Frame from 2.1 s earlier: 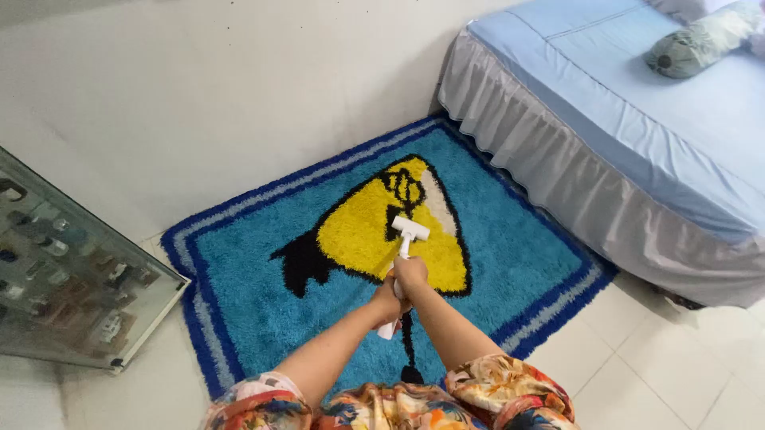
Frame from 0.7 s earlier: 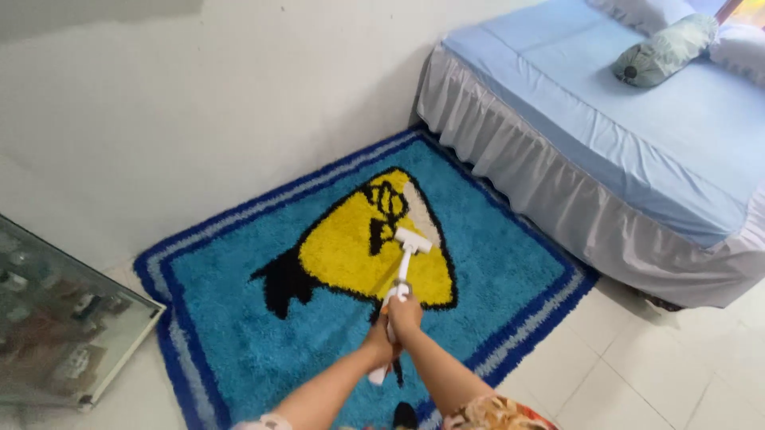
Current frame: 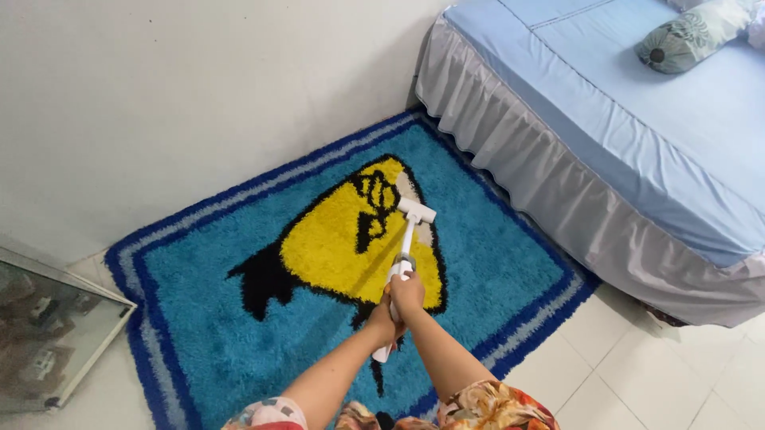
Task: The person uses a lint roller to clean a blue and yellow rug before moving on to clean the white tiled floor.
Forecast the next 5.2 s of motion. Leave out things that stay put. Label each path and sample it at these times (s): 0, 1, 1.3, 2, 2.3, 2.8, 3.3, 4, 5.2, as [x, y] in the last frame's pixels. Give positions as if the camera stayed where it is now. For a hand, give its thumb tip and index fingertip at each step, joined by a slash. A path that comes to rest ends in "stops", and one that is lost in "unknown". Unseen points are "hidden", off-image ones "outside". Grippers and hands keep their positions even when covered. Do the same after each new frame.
white stick vacuum cleaner: [403, 263] [385, 300] [374, 317] [376, 316] [388, 309] [405, 288] [398, 300] [386, 325] [395, 330]
left hand: [409, 320]/[392, 287] [379, 361]/[372, 329] [365, 386]/[361, 347] [362, 384]/[361, 338] [386, 372]/[378, 334] [402, 344]/[399, 312] [400, 360]/[388, 327] [376, 393]/[372, 353] [384, 402]/[383, 350]
right hand: [395, 275]/[406, 271] [375, 302]/[386, 301] [367, 317]/[373, 322] [370, 315]/[373, 320] [386, 309]/[392, 308] [395, 289]/[398, 291] [390, 302]/[392, 305] [380, 324]/[382, 331] [389, 334]/[402, 331]

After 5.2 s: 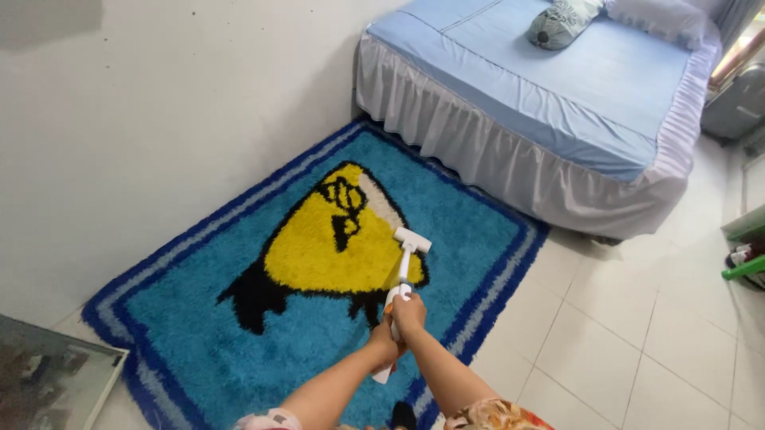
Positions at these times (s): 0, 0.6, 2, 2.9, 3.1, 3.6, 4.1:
white stick vacuum cleaner: [402, 288] [425, 256] [421, 262] [419, 269] [427, 271] [437, 264] [444, 263]
left hand: [410, 344]/[396, 306] [437, 303]/[420, 278] [433, 306]/[428, 281] [425, 315]/[413, 291] [429, 317]/[417, 295] [447, 313]/[437, 287] [450, 308]/[435, 282]
right hand: [397, 295]/[407, 292] [420, 265]/[427, 262] [420, 263]/[427, 264] [412, 273]/[408, 281] [416, 274]/[417, 282] [434, 267]/[438, 269] [435, 266]/[442, 267]

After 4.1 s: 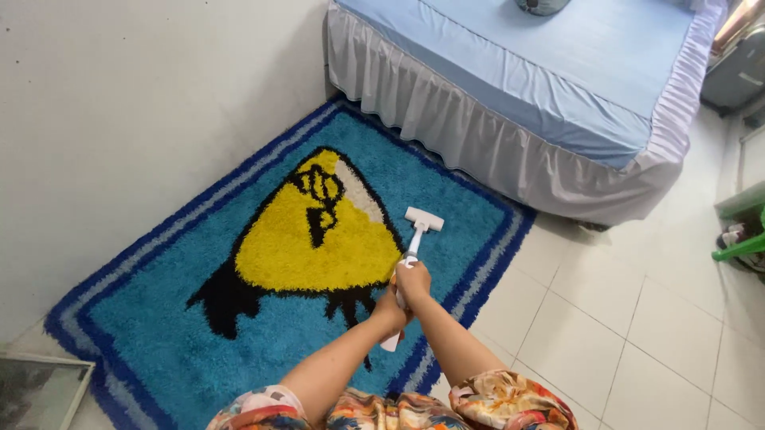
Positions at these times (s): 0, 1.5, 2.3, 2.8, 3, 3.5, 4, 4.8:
white stick vacuum cleaner: [410, 259] [373, 305] [381, 302] [403, 267] [405, 260] [403, 264] [386, 281] [366, 296]
left hand: [413, 310]/[400, 281] [371, 370]/[363, 329] [380, 364]/[369, 323] [410, 319]/[397, 289] [413, 312]/[399, 282] [412, 315]/[398, 286] [389, 340]/[379, 306] [369, 362]/[358, 320]
right hand: [401, 263]/[410, 262] [367, 306]/[371, 307] [377, 306]/[388, 300] [397, 273]/[408, 269] [401, 267]/[410, 262] [398, 271]/[407, 267] [380, 286]/[389, 282] [362, 300]/[363, 306]

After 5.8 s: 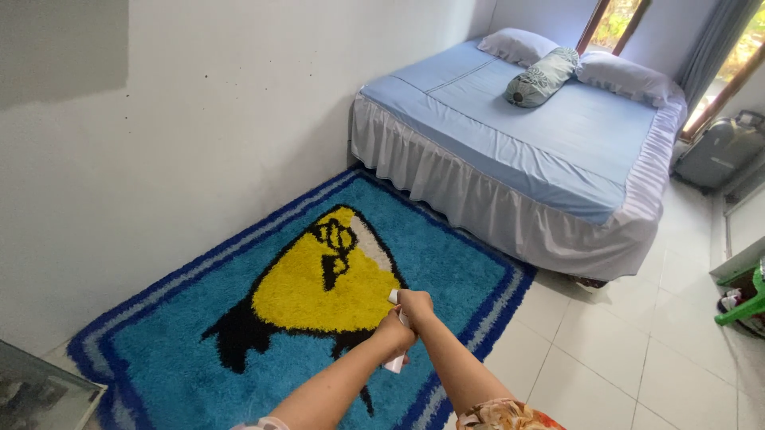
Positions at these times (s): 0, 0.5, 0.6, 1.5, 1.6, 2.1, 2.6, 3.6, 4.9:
white stick vacuum cleaner: [397, 301] [416, 310] [418, 312] [415, 314] [413, 309] [417, 290] [413, 309] [385, 367] [391, 319]
left hand: [418, 333]/[405, 306] [456, 341]/[434, 321] [458, 344]/[435, 324] [428, 359]/[410, 330] [428, 356]/[409, 328] [429, 330]/[412, 309] [428, 352]/[410, 328] outside/[382, 391] [423, 359]/[402, 334]
right hand: [400, 296]/[399, 302] [426, 306]/[426, 310] [428, 308]/[427, 312] [410, 319]/[415, 317] [410, 315]/[416, 311] [410, 295]/[415, 294] [405, 315]/[412, 311] [382, 373]/[383, 371] [390, 320]/[390, 321]

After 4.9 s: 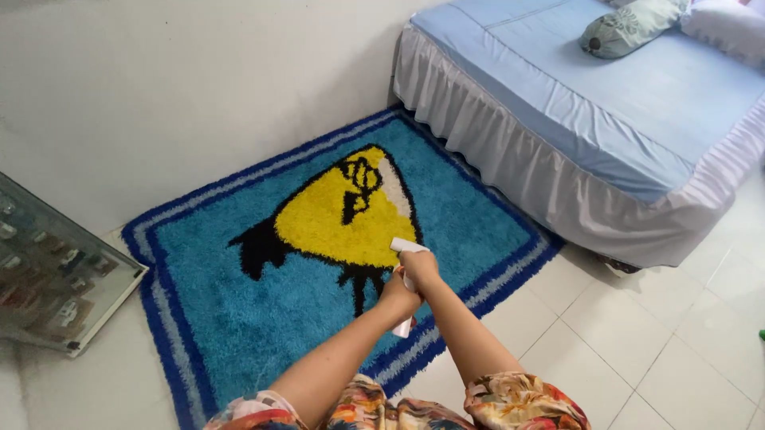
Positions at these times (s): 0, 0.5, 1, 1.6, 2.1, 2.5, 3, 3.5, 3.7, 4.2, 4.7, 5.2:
white stick vacuum cleaner: [403, 253] [405, 266] [413, 275] [407, 260] [399, 266] [378, 280] [350, 304] [354, 319] [361, 323] [365, 301] [361, 314] [329, 332]
left hand: [424, 295]/[410, 268] [442, 298]/[419, 277] [429, 318]/[407, 289] [419, 304]/[401, 277] [403, 315]/[388, 282] [377, 334]/[363, 302] [342, 365]/[332, 331] [358, 380]/[339, 339] [368, 378]/[349, 345] [371, 359]/[352, 326] [365, 370]/[346, 342] [331, 396]/[312, 362]
right hand: [403, 255]/[404, 257] [409, 263]/[411, 265] [413, 280]/[421, 279] [402, 265]/[409, 263] [391, 269]/[398, 268] [367, 284]/[373, 284] [336, 308]/[341, 310] [347, 321]/[357, 316] [353, 328]/[365, 322] [353, 310]/[363, 304] [349, 319]/[358, 313] [319, 340]/[328, 332]

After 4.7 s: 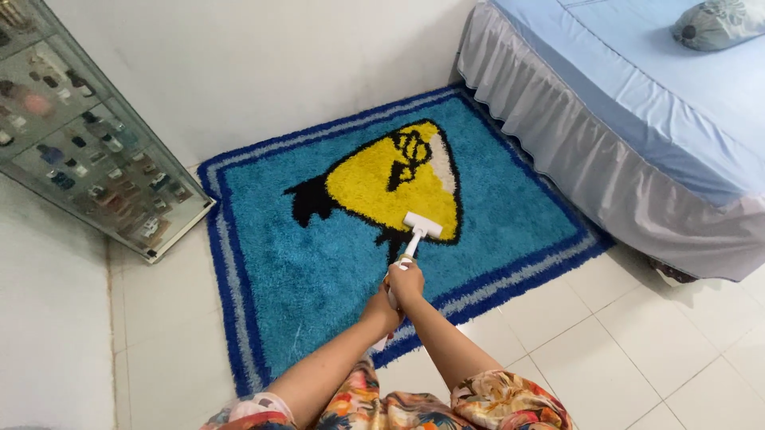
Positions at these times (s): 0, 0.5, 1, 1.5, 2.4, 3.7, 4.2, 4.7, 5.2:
white stick vacuum cleaner: [405, 260] [375, 270] [351, 280] [350, 282] [369, 233] [311, 271] [315, 276] [330, 249] [334, 234]
left hand: [404, 307]/[389, 281] [370, 322]/[357, 292] [346, 336]/[335, 299] [347, 332]/[335, 295] [371, 278]/[357, 252] [325, 320]/[307, 285] [328, 326]/[310, 296] [347, 297]/[328, 276] [349, 277]/[333, 262]
right hand: [393, 264]/[401, 263] [365, 275]/[373, 272] [344, 285]/[356, 281] [343, 287]/[356, 282] [363, 244]/[375, 240] [313, 271]/[320, 270] [315, 278]/[326, 270] [331, 257]/[339, 250] [332, 244]/[340, 237]

